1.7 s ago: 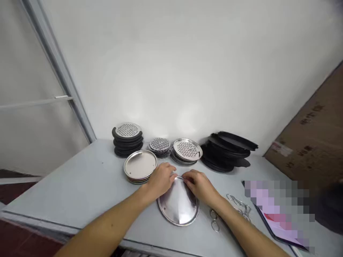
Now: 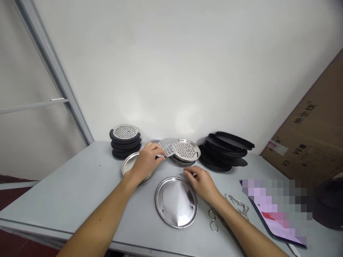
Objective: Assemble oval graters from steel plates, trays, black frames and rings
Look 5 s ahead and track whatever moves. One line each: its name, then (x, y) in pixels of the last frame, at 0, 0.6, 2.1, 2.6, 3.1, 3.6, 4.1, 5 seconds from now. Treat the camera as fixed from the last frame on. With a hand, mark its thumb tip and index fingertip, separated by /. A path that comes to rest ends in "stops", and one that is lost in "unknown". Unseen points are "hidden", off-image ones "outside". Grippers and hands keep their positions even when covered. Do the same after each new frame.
flat toothed steel plate: (168, 148) (184, 178) (178, 200) (179, 203) (179, 204) (178, 203) (173, 201) (174, 201)
left hand: (164, 157)/(166, 156) (177, 187)/(179, 178) (176, 215)/(186, 199) (179, 226)/(190, 203) (182, 235)/(190, 208) (181, 216)/(189, 204) (169, 181)/(180, 183) (162, 182)/(169, 180)
right hand: (185, 171)/(183, 173) (191, 167)/(188, 168) (184, 185)/(179, 188) (184, 185)/(180, 186) (186, 188)/(182, 189) (186, 186)/(181, 187) (182, 187)/(180, 186) (183, 185)/(180, 184)

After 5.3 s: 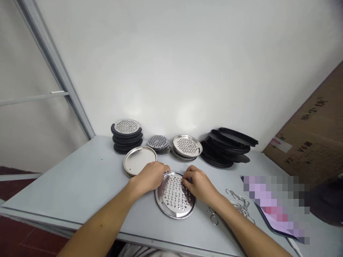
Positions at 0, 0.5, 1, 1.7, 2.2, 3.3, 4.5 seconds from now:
flat toothed steel plate: (176, 195) (176, 195) (178, 197) (179, 195) (178, 193) (178, 190) (181, 179)
left hand: (164, 175)/(169, 177) (165, 174)/(170, 175) (180, 206)/(183, 187) (178, 209)/(181, 190) (178, 208)/(180, 189) (181, 204)/(187, 184) (169, 176)/(172, 167)
right hand: (185, 179)/(182, 183) (186, 174)/(185, 178) (187, 175)/(182, 176) (191, 180)/(182, 180) (190, 181)/(180, 180) (185, 176)/(181, 171) (190, 167)/(186, 164)

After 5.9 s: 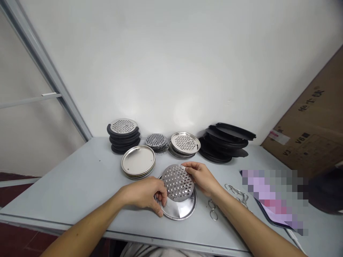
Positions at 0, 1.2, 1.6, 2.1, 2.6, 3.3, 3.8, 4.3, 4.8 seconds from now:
flat toothed steel plate: (177, 183) (174, 187) (175, 189) (176, 191) (178, 194) (172, 194) stops
left hand: (165, 219)/(164, 207) (168, 180)/(172, 169) (173, 201)/(180, 180) (181, 210)/(191, 193) (185, 213)/(194, 197) (166, 192)/(171, 183) (166, 196)/(171, 177) (167, 198)/(171, 180) (168, 199)/(174, 179)
right hand: (185, 169)/(181, 166) (186, 175)/(181, 174) (185, 177)/(180, 176) (187, 176)/(181, 172) (190, 177)/(182, 175) (173, 198)/(168, 182) (173, 210)/(169, 177) (174, 216)/(170, 180) (174, 217)/(170, 181)

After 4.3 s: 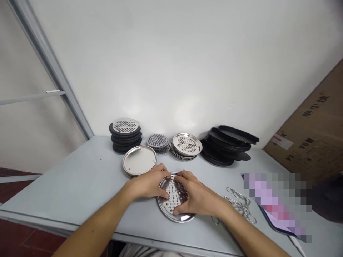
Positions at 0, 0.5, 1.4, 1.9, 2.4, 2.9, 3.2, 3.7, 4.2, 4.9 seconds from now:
flat toothed steel plate: (175, 196) (175, 196) (174, 198) (175, 197) (176, 196) (176, 197) (176, 197) (180, 198) stops
left hand: (168, 199)/(173, 181) (169, 200)/(176, 180) (173, 191)/(175, 183) (163, 213)/(175, 180) (166, 214)/(175, 182) (167, 211)/(172, 183) (165, 210)/(173, 182) (169, 212)/(176, 182) (172, 215)/(179, 181) (179, 191)/(177, 168)
right hand: (176, 219)/(172, 181) (176, 219)/(172, 182) (177, 216)/(171, 184) (177, 218)/(171, 181) (177, 218)/(171, 181) (176, 218)/(171, 177) (176, 217)/(171, 179) (183, 173)/(182, 164) (194, 155)/(190, 155) (198, 156)/(193, 154)

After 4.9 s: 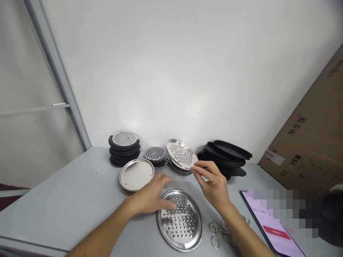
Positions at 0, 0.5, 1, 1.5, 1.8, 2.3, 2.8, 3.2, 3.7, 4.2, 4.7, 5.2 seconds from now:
rimmed perforated steel lid: (182, 155) (186, 183) (182, 213) (180, 217) (179, 217) (177, 217) (176, 216) (177, 216) (177, 217) (176, 213) stops
metal ring with clip: (215, 241) (215, 241) (215, 241) (215, 241) (215, 241) (215, 241) (215, 241) (215, 241) (215, 241) (215, 241) (216, 243) (212, 251)
left hand: (177, 209)/(175, 184) (170, 175)/(168, 170) (170, 201)/(168, 190) (169, 204)/(168, 195) (166, 202)/(166, 194) (165, 207)/(166, 195) (171, 207)/(173, 191) (183, 236)/(187, 202) (185, 233)/(187, 202) (208, 244)/(205, 237) outside/(217, 238) outside/(206, 241)
right hand: (195, 171)/(190, 169) (205, 170)/(202, 176) (191, 197)/(191, 197) (189, 200)/(188, 199) (188, 203)/(186, 195) (192, 217)/(182, 192) (191, 214)/(181, 190) (191, 212)/(181, 190) (190, 212)/(182, 191) (190, 195)/(185, 188) stops

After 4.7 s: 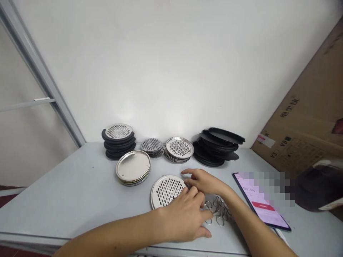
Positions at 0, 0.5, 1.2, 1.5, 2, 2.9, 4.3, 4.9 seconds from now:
metal ring with clip: (208, 219) (205, 226) (207, 225) (208, 225) (210, 223) (210, 230) (172, 178) (170, 178)
left hand: (213, 238)/(210, 215) (210, 246)/(200, 218) (215, 246)/(206, 236) (219, 212)/(205, 224) (218, 236)/(206, 218) (211, 235)/(204, 227) (173, 177)/(171, 183) (171, 177)/(168, 183)
right hand: (186, 180)/(181, 174) (186, 179)/(182, 174) (183, 181)/(180, 177) (184, 180)/(179, 174) (185, 180)/(181, 174) (185, 180)/(181, 174) (171, 187)/(171, 182) (173, 182)/(170, 185)

